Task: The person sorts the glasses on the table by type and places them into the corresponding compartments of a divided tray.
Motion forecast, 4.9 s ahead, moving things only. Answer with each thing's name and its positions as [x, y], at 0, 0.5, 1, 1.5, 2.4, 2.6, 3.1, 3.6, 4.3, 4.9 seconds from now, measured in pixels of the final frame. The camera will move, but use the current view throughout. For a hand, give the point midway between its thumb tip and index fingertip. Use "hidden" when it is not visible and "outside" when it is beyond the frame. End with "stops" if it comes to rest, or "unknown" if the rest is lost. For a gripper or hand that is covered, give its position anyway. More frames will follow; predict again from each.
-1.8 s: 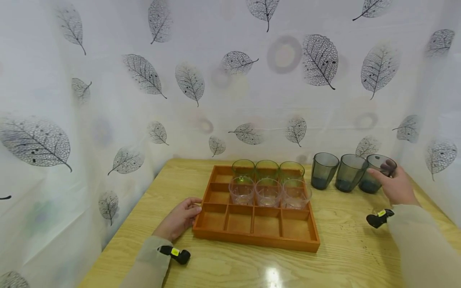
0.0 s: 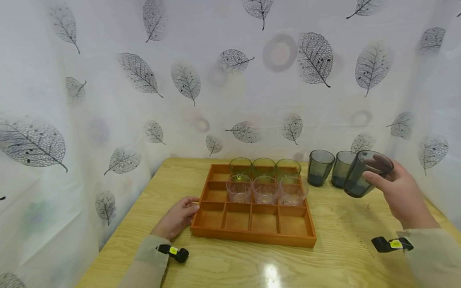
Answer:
dark gray glass: [366, 174] [338, 177] [300, 181] [272, 185] [238, 204] [237, 207] stops
right hand: [370, 165] [339, 167] [301, 169] [270, 176] [236, 197] [234, 200] [233, 204] [232, 204] [237, 194] [261, 179]

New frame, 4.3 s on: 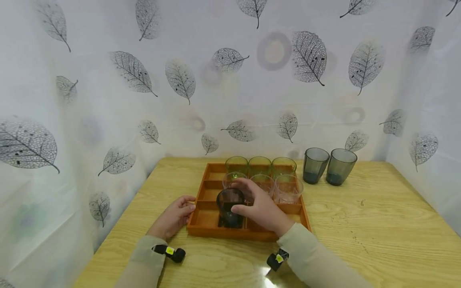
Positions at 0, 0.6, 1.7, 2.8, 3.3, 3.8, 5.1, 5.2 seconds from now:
right hand: [233, 193] [257, 178] [312, 161] [357, 153] [350, 154] [344, 158] [346, 165] [346, 165]

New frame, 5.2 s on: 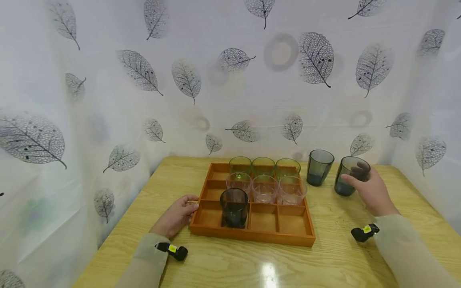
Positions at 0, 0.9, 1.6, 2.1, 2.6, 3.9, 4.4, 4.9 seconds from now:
dark gray glass: [351, 176] [334, 181] [308, 190] [283, 199] [268, 209] [263, 211] stops
right hand: [351, 168] [334, 174] [306, 185] [281, 193] [265, 204] [263, 203] [277, 188] [307, 164]

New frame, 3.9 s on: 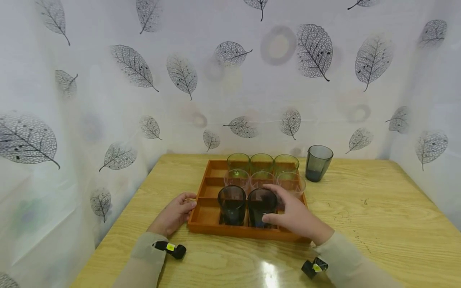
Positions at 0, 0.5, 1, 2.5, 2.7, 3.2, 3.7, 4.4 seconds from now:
dark gray glass: [318, 163] [318, 163] [318, 163] [317, 163] [317, 164] [319, 167] [321, 172] [329, 177]
right hand: [262, 200] [276, 184] [306, 160] [320, 153] [320, 154] [322, 157] [324, 161] [329, 167]

